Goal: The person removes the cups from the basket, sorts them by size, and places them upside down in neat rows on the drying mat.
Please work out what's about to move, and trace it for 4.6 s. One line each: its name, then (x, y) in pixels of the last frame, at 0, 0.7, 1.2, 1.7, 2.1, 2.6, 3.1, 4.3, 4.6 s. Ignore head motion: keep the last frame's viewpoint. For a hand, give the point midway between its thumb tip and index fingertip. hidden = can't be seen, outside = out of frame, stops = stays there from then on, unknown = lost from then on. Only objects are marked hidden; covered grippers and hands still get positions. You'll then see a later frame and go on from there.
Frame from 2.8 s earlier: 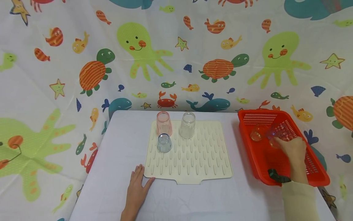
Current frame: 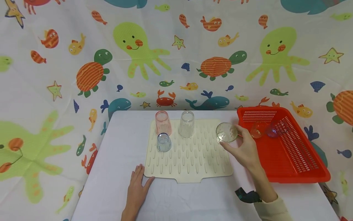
green glass cup: (227, 133) (212, 141) (206, 145) (201, 149) (198, 151) (192, 156) (189, 160) (186, 161) (185, 159)
left hand: (145, 173) (145, 173) (145, 173) (148, 167) (159, 162) (173, 162) (181, 163) (182, 161) (182, 160)
right hand: (226, 135) (211, 142) (204, 146) (199, 150) (195, 152) (190, 157) (186, 161) (185, 162) (182, 165)

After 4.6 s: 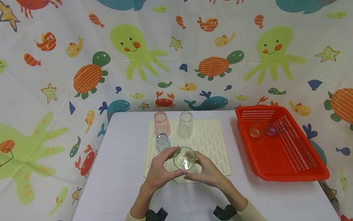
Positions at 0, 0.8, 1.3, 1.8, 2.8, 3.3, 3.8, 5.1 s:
green glass cup: (184, 159) (182, 157) (183, 159) (184, 154) (188, 145) (187, 143) stops
left hand: (181, 160) (174, 158) (169, 161) (162, 165) (148, 172) stops
right hand: (181, 165) (183, 163) (187, 161) (189, 154) (188, 143) (186, 141) stops

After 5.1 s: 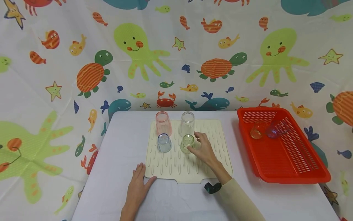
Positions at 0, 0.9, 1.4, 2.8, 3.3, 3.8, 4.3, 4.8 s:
right hand: (188, 140) (206, 129) (221, 124) (268, 123) (265, 127) (261, 129) stops

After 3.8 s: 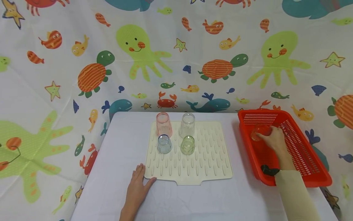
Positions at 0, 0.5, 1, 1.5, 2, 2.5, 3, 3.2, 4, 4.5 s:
green glass cup: (259, 133) (258, 133) (259, 133) (261, 130) (262, 126) (260, 123) (252, 124) (247, 125) (235, 131) (222, 138)
right hand: (262, 131) (260, 133) (260, 133) (263, 128) (264, 123) (263, 119) (254, 122) (249, 123) (235, 132) (221, 140)

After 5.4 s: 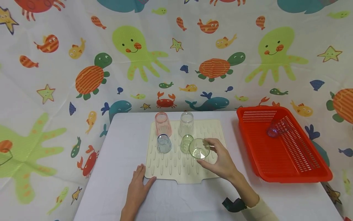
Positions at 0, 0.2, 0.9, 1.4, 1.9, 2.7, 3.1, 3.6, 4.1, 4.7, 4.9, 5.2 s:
green glass cup: (200, 149) (196, 152) (189, 157) (184, 160) (179, 164) (178, 166) (177, 165) (175, 166) (172, 167) stops
left hand: (146, 172) (146, 172) (153, 167) (167, 167) (174, 169) (173, 168) (172, 168) (170, 168) (164, 169) (157, 172) (157, 174) (154, 175)
right hand: (198, 151) (195, 153) (187, 158) (182, 161) (178, 165) (176, 166) (174, 169) (171, 172) (174, 173) (175, 172) (175, 171) (176, 168)

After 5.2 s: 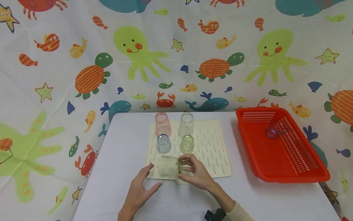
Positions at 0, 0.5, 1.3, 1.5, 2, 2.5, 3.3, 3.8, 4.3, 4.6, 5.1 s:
green glass cup: (170, 167) (171, 162) (167, 159) (166, 159) (163, 157) stops
left hand: (154, 175) (148, 174) (145, 172) stops
right hand: (176, 167) (174, 162) (166, 157) (164, 157) (161, 156) (161, 157) (164, 153) (167, 150) (175, 141) (183, 134) (198, 122)

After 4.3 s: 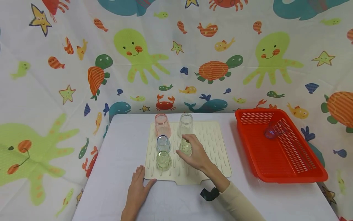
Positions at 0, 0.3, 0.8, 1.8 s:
right hand: (176, 144) (183, 137) (199, 125) (250, 111)

